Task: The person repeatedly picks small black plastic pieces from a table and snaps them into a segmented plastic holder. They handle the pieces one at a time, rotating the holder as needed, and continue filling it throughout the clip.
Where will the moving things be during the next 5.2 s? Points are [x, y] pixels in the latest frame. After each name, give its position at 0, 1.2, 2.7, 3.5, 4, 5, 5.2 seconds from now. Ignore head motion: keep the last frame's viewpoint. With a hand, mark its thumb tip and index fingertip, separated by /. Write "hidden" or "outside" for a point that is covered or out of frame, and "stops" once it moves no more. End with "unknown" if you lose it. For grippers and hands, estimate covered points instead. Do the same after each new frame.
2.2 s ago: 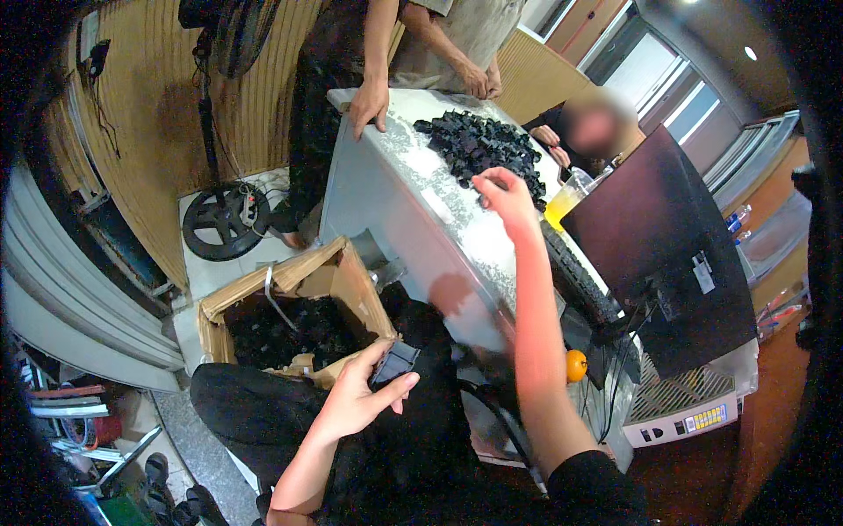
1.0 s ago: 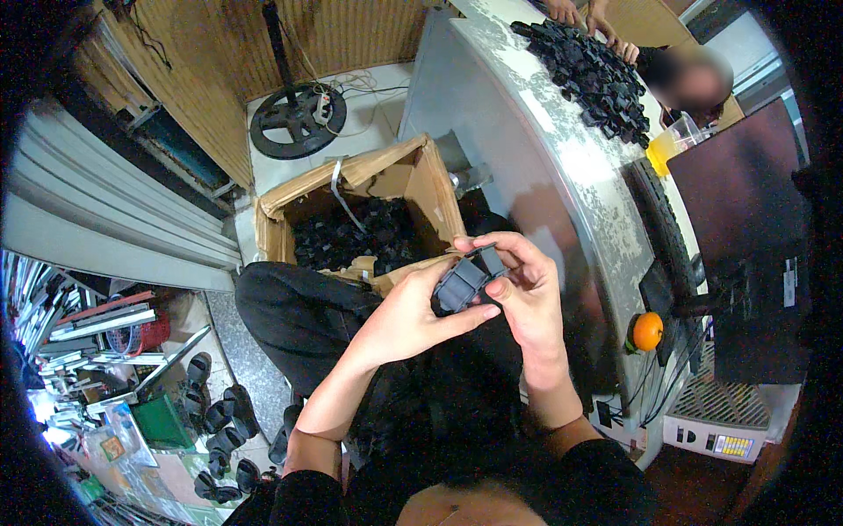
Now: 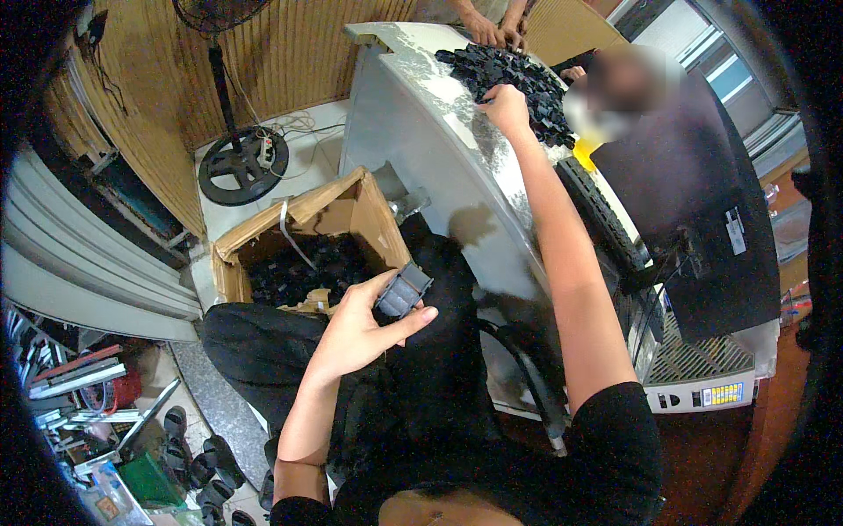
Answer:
segmented black plastic holder strip: [402, 292] [387, 281] [394, 276] [388, 278] [357, 262] [369, 269] [364, 266]
small black plastic piece: [483, 100] [465, 72] hidden hidden hidden hidden hidden
left hand: [434, 312]/[417, 303] [418, 293]/[402, 275] [416, 290]/[400, 269] [414, 290]/[399, 277] [385, 270]/[363, 245] [394, 278]/[375, 269] [389, 275]/[371, 269]
right hand: [483, 105]/[489, 98] [449, 92]/[453, 64] [432, 232]/[413, 215] [515, 125]/[521, 121] [403, 243]/[391, 188] [476, 84]/[476, 84] [482, 88]/[486, 85]

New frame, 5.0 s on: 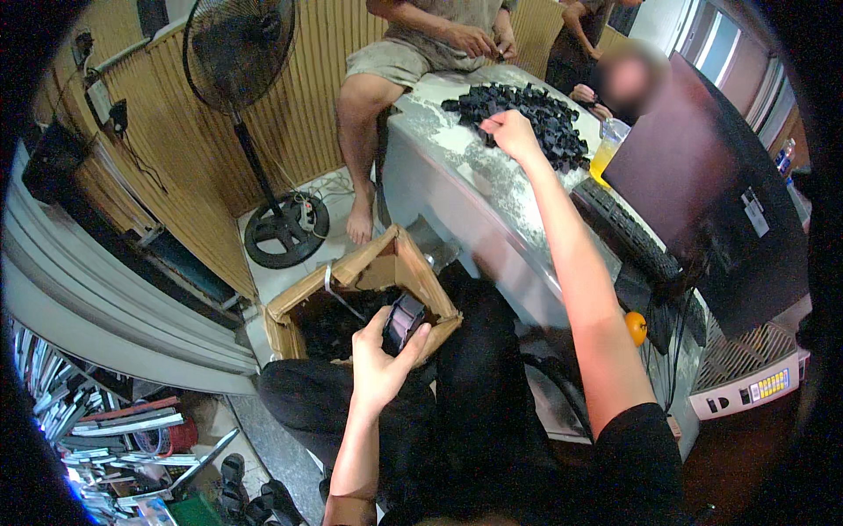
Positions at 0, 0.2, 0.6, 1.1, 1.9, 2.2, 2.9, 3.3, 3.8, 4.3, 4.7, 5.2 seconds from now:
segmented black plastic holder strip: [403, 322] [398, 320] [398, 318] [401, 319] [397, 319] [399, 317] [425, 331] [435, 339] [399, 317] [406, 320] [411, 322] [396, 324]
small black plastic piece: hidden hidden [492, 156] [501, 155] [492, 149] [424, 286] [437, 312] [444, 323] hidden hidden hidden hidden
small black plastic piece: hidden hidden hidden hidden hidden hidden hidden hidden hidden [535, 118] [499, 111] [426, 271]
left hand: [425, 327]/[409, 321] [421, 325]/[406, 321] [419, 322]/[404, 318] [423, 323]/[407, 322] [422, 321]/[403, 303] [419, 320]/[395, 296] [447, 342]/[420, 317] [452, 348]/[425, 327] [421, 317]/[403, 299] [427, 321]/[408, 299] [429, 321]/[416, 302] [421, 321]/[396, 301]
right hand: [482, 129]/[483, 128] [491, 129]/[494, 125] [486, 156]/[494, 146] [493, 147]/[497, 134] [478, 161]/[482, 138] [428, 312]/[416, 270] [449, 332]/[421, 304] [455, 332]/[432, 316] [521, 110]/[535, 117] [535, 125]/[536, 111] [501, 91]/[498, 92] [443, 291]/[407, 253]

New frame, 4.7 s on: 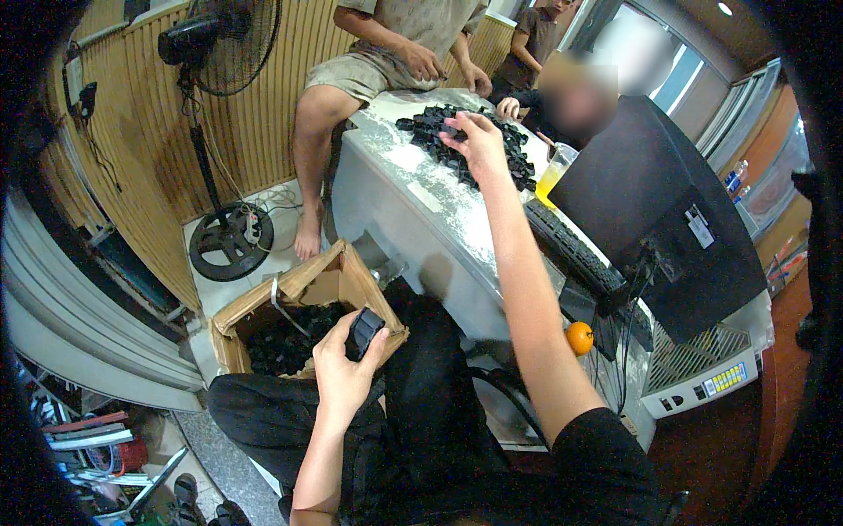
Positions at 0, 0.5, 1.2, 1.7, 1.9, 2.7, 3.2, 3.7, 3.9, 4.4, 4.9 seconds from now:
segmented black plastic holder strip: [362, 334] [349, 334] [366, 336] [342, 326] [348, 331] [344, 329] [344, 330] [364, 329] [365, 334] [383, 344] [377, 335]
small black plastic piece: [453, 131] [382, 281] [376, 317] hidden hidden hidden hidden hidden hidden hidden hidden
small black plastic piece: hidden hidden hidden hidden [457, 124] [476, 99] [397, 277] [386, 311] [388, 311] [400, 327] hidden
left hand: [380, 333]/[367, 313] [374, 332]/[349, 312] [394, 342]/[355, 319] [363, 330]/[344, 317] [371, 331]/[348, 319] [361, 329]/[347, 319] [370, 334]/[342, 310] [383, 338]/[355, 314] [384, 338]/[358, 317] [404, 349]/[380, 331] [398, 341]/[377, 314]
right hand: [458, 113]/[455, 114] [399, 300]/[363, 263] [377, 337]/[349, 310] [464, 126]/[465, 126] [452, 130]/[459, 127] [478, 88]/[479, 94] [396, 297]/[385, 240] [388, 327]/[374, 293] [391, 325]/[378, 293] [403, 338]/[388, 312] [493, 143]/[503, 147]

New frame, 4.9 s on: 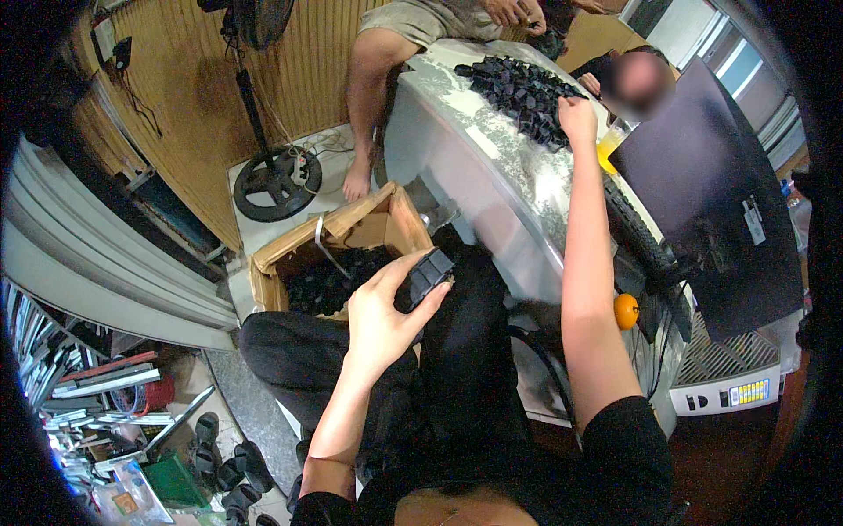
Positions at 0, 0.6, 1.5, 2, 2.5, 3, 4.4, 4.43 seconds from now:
segmented black plastic holder strip: [424, 277] [406, 274] [396, 272] [411, 279] [416, 278] [392, 273] [393, 281] [393, 282]
small black plastic piece: hidden [562, 74] [422, 253] [436, 260] [434, 261] hidden hidden hidden
left hand: [445, 286]/[426, 255] [426, 275]/[407, 252] [416, 280]/[391, 249] [426, 290]/[406, 253] [428, 286]/[414, 252] [411, 277]/[394, 249] [419, 279]/[408, 256] [419, 278]/[408, 256]
right hand: [555, 98]/[564, 104] [544, 69]/[554, 66] [420, 274]/[412, 238] [431, 282]/[429, 244] [431, 274]/[421, 251] [568, 64]/[568, 68] [546, 88]/[543, 84] [544, 84]/[540, 81]

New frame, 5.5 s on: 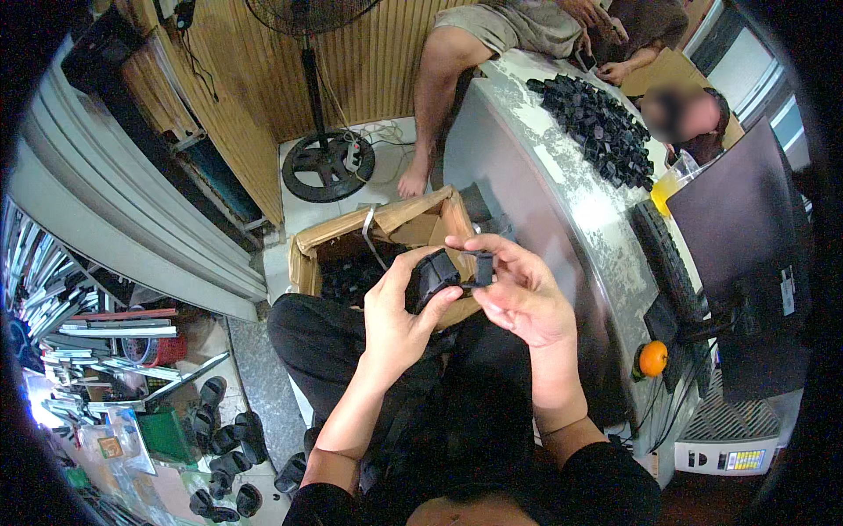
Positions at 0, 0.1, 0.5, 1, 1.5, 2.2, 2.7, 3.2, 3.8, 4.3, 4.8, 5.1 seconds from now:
segmented black plastic holder strip: [432, 277] [434, 281] [452, 285] [432, 273] [430, 279] [430, 277] [428, 276] [431, 275] [429, 275] [429, 276] [430, 279] [424, 285]
small black plastic piece: hidden hidden hidden hidden [604, 162] [613, 153] [605, 154] [606, 152] [599, 152] [594, 151] [596, 149] [541, 187]
left hand: [458, 287]/[432, 251] [462, 290]/[434, 253] [469, 295]/[444, 264] [450, 283]/[431, 255] [457, 288]/[428, 260] stops
right hand: [504, 267]/[469, 237] [483, 276]/[459, 242] [475, 270]/[457, 251] [600, 134]/[593, 132] [599, 164]/[607, 159] [621, 145]/[611, 134] [612, 144]/[606, 137] [604, 153]/[603, 140] [594, 154]/[595, 140] [590, 151]/[589, 142] [590, 147]/[591, 138] [548, 206]/[541, 176]

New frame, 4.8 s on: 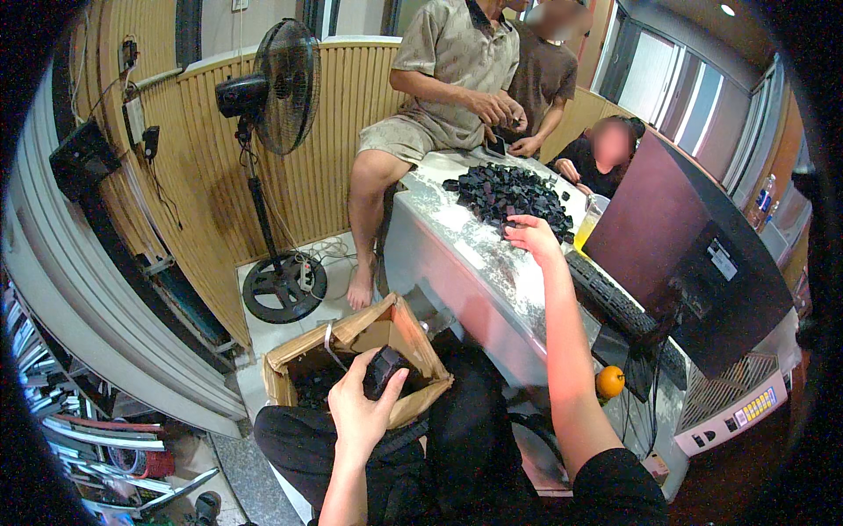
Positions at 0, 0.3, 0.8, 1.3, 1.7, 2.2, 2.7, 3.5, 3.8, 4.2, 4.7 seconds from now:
segmented black plastic holder strip: [382, 372] [379, 378] [366, 371] [384, 370] [410, 370] [403, 406] [394, 444] [379, 461] [360, 459] [363, 458] [377, 453]
small black plastic piece: [511, 226] [457, 279] [394, 354] [396, 360] hidden hidden hidden hidden hidden hidden hidden
small black plastic piece: hidden hidden hidden hidden hidden hidden hidden hidden [537, 240] [469, 323] [387, 426]
left hand: [403, 371]/[380, 354] [399, 377]/[378, 359] [379, 370]/[363, 352] [398, 367]/[377, 358] [422, 369]/[408, 368] [407, 391]/[411, 403] [394, 416]/[408, 429] [379, 440]/[397, 444] [356, 440]/[377, 443] [360, 441]/[380, 445] [374, 443]/[391, 447]
right hand: [505, 227]/[506, 217] [465, 293]/[455, 270] [392, 373]/[383, 339] [399, 371]/[387, 346] [423, 372]/[415, 361] [420, 373]/[403, 361] [448, 425]/[471, 395] [513, 243]/[532, 237] [526, 247]/[541, 233] [483, 323]/[466, 307] [392, 439]/[375, 414]

